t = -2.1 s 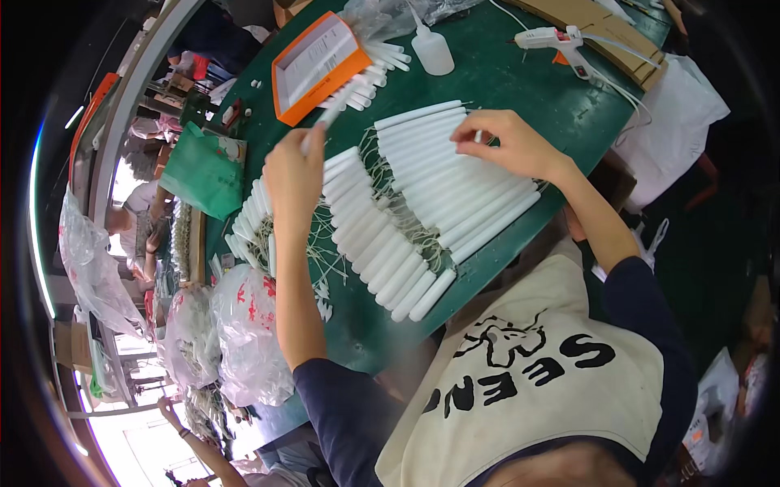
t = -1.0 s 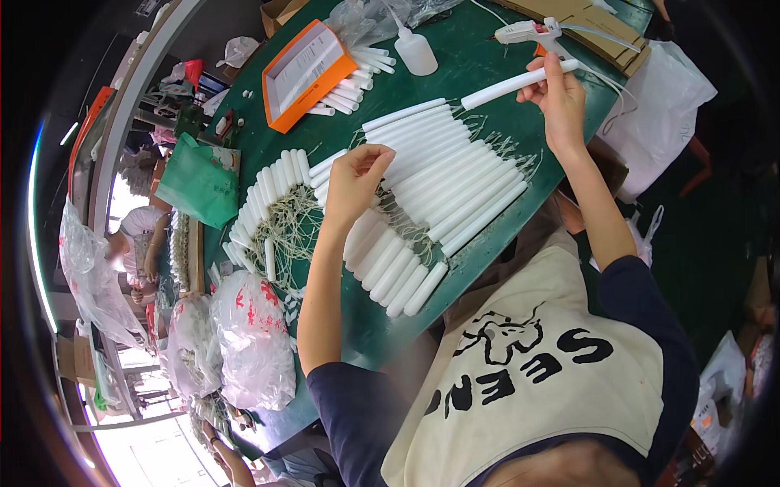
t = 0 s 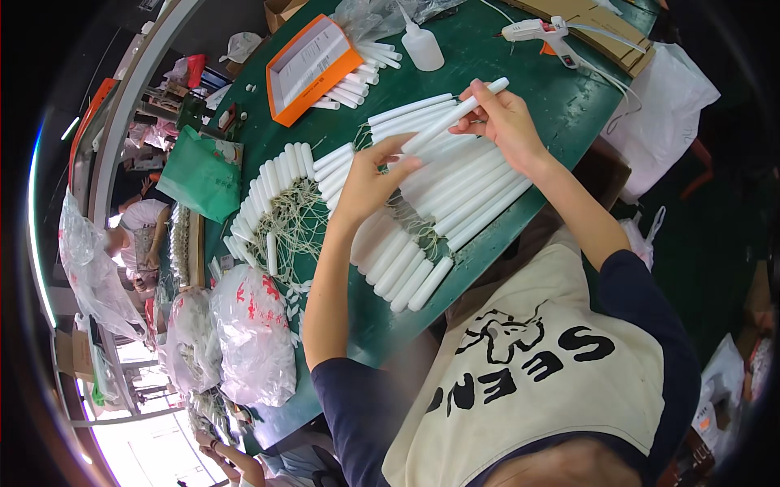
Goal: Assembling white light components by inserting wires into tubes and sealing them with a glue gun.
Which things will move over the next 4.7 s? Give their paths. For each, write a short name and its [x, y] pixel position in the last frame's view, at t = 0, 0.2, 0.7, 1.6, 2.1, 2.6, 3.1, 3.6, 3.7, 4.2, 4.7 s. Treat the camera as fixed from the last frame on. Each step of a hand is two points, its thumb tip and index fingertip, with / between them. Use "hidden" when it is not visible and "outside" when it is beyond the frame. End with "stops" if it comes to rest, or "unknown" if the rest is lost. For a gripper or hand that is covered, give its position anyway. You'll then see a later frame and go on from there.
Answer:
long white tapered tube: [456, 116] [437, 114] [421, 150] [419, 153] [417, 151] [417, 155] [424, 161] hidden hidden hidden hidden
short white tube with wires: [272, 253] [272, 253] [272, 253] [272, 253] [272, 253] [272, 253] [272, 253] [272, 253] [272, 253] [272, 253] [252, 244]
left hand: [413, 149]/[415, 139] [402, 146]/[397, 134] [374, 182]/[371, 155] [372, 185]/[371, 175] [370, 184]/[370, 174] [373, 179]/[372, 171] [345, 184]/[347, 175] [340, 121]/[339, 108] [334, 115]/[336, 104] [336, 123]/[336, 114] [280, 219]/[272, 210]
right hand: [477, 80]/[457, 96] [451, 116]/[446, 130] [434, 152]/[428, 140] [427, 160]/[418, 149] [426, 154]/[413, 143] [424, 157]/[412, 147] [432, 161]/[428, 157] [441, 164]/[436, 156] [447, 164]/[441, 157] [447, 159]/[434, 141] [421, 161]/[404, 151]

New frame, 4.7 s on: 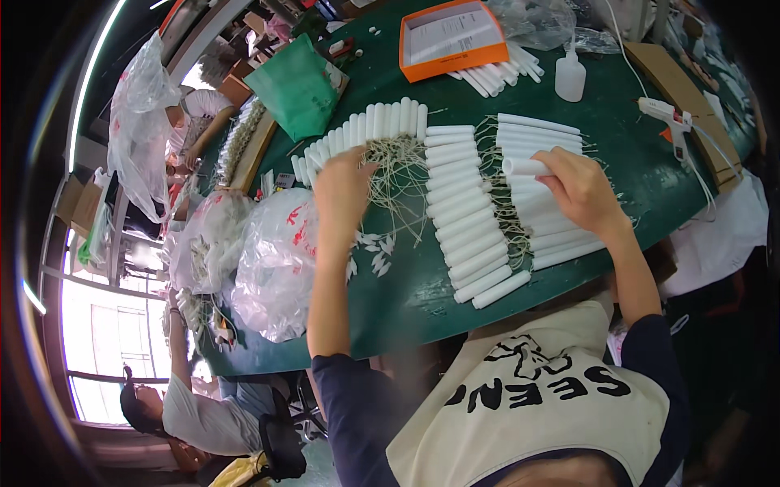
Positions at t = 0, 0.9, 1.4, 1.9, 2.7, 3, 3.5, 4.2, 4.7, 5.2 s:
long white tapered tube: [529, 167] [546, 174] [563, 140] [580, 136] [588, 136] [619, 141] [607, 165] [551, 160] [540, 169] [537, 173]
short white tube with wires: [328, 174] [300, 143] [387, 72] [451, 119] hidden hidden hidden hidden hidden hidden
left hand: [374, 163]/[368, 151] [314, 156]/[297, 140] [384, 72]/[380, 57] [455, 121]/[443, 108] [514, 168]/[511, 153] [527, 166]/[525, 155] [511, 148]/[510, 147] [512, 158]/[515, 150] [500, 187]/[491, 175] [492, 181]/[489, 175]
right hand: [544, 176]/[538, 160] [560, 186]/[558, 170] [532, 186]/[527, 140] [540, 175]/[572, 164] [572, 152]/[592, 157] [607, 151]/[624, 155] [602, 176]/[605, 167] [563, 174]/[568, 158] [545, 174]/[543, 158] [541, 177]/[536, 163]

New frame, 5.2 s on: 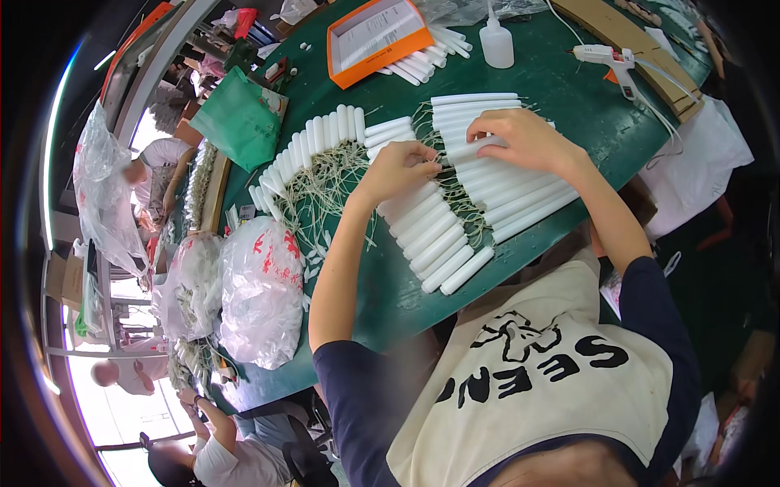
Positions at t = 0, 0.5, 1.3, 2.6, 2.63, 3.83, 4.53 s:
left hand: [438, 167]/[435, 161] [430, 158]/[431, 149] [426, 162]/[430, 154] [417, 152]/[422, 134] [414, 154]/[418, 138] [410, 94]/[407, 86] [381, 123]/[378, 117]
right hand: [484, 150]/[477, 138] [476, 145]/[472, 135] [472, 144]/[469, 138] [475, 147]/[469, 138] [475, 147]/[470, 138] [511, 141]/[510, 135] [493, 124]/[488, 99]

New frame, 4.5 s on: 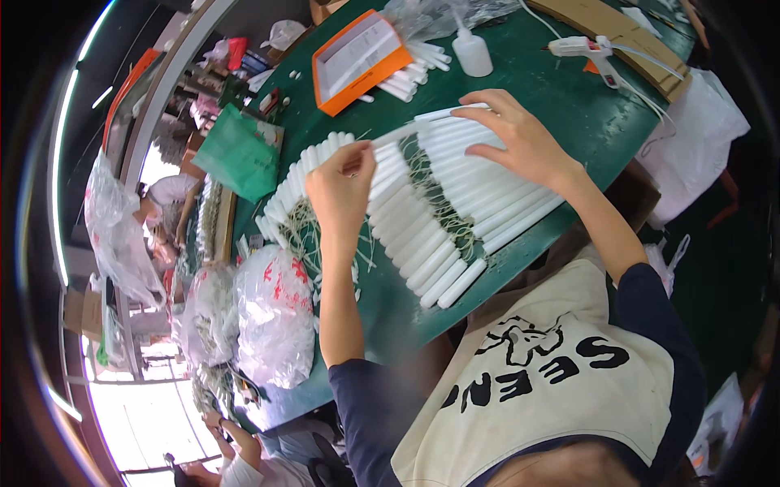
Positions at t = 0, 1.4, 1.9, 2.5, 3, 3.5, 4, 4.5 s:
long white tapered tube: [406, 130] [488, 159] [500, 146] [503, 154] [507, 156] [513, 147] [479, 146] [484, 145]
short white tube with wires: hidden [244, 198] [255, 202] [299, 228] [301, 211] stops
short white tube with wires: hidden hidden hidden hidden hidden [225, 189] [302, 138] [249, 205]
left hand: [365, 150]/[363, 144] [253, 203]/[262, 207] [272, 202]/[274, 206] [295, 213]/[297, 228] [278, 230]/[267, 235] [240, 179]/[234, 187] [313, 144]/[288, 125] [252, 200]/[248, 192]
right hand: [472, 137]/[463, 114] [484, 163]/[461, 148] [476, 152]/[474, 155] [476, 162]/[475, 165] [478, 164]/[478, 165] [481, 164]/[480, 170] [456, 168]/[440, 149] [460, 172]/[487, 163]

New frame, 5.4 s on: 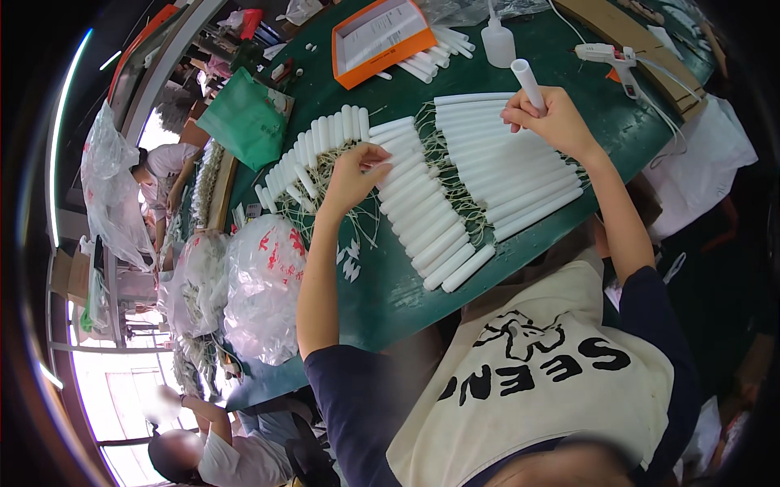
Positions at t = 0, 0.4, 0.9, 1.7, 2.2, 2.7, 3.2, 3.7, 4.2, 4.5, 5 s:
long white tapered tube: [530, 88] [548, 92] [549, 95] [515, 124] [494, 136] [496, 146] [500, 148] [501, 149] [484, 132] [486, 128] [492, 111]
short white tube with wires: [380, 155] [382, 172] [382, 172] hidden hidden hidden hidden [394, 159] [388, 159] [387, 158] hidden
left hand: [387, 163]/[383, 153] [462, 137]/[459, 115] [477, 118]/[476, 114] [470, 123]/[468, 114] [426, 146]/[434, 134] [427, 145]/[435, 139] [428, 148]/[439, 143] [417, 135]/[422, 125] [402, 127]/[403, 119] [400, 123]/[397, 117] [401, 124]/[403, 112]
right hand: [505, 114]/[536, 118] [521, 110]/[538, 119] [532, 117]/[541, 108] [523, 134]/[537, 121] [512, 141]/[514, 127] [499, 143]/[501, 128] [504, 148]/[507, 136] [507, 154]/[508, 137] [486, 131]/[486, 123] [488, 135]/[491, 118] [496, 113]/[497, 103]

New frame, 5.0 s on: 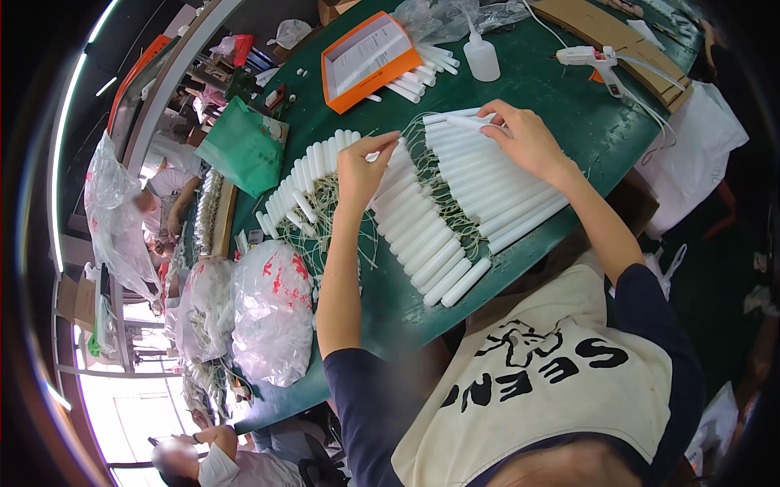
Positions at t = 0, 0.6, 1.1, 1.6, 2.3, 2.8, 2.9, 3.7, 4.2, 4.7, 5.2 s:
long white tapered tube: [480, 125] [474, 128] [459, 139] [456, 138] [460, 138] [453, 141] [453, 139] [464, 148] [475, 146] hidden hidden
left hand: [393, 144]/[394, 132] [394, 144]/[399, 135] [401, 147]/[406, 138] [403, 150]/[405, 141] [403, 150]/[408, 140] [409, 151]/[413, 133] [411, 151]/[411, 125] [388, 181]/[392, 169] [381, 167]/[386, 159] [412, 105]/[411, 92] [411, 112]/[404, 102]
right hand: [484, 127]/[485, 117] [476, 131]/[475, 116] [459, 145]/[458, 128] [457, 145]/[458, 130] [456, 144]/[460, 127] [451, 142]/[448, 132] [452, 142]/[448, 130] [464, 151]/[460, 145] [486, 145]/[486, 138] [528, 130]/[529, 126] [531, 130]/[532, 127]

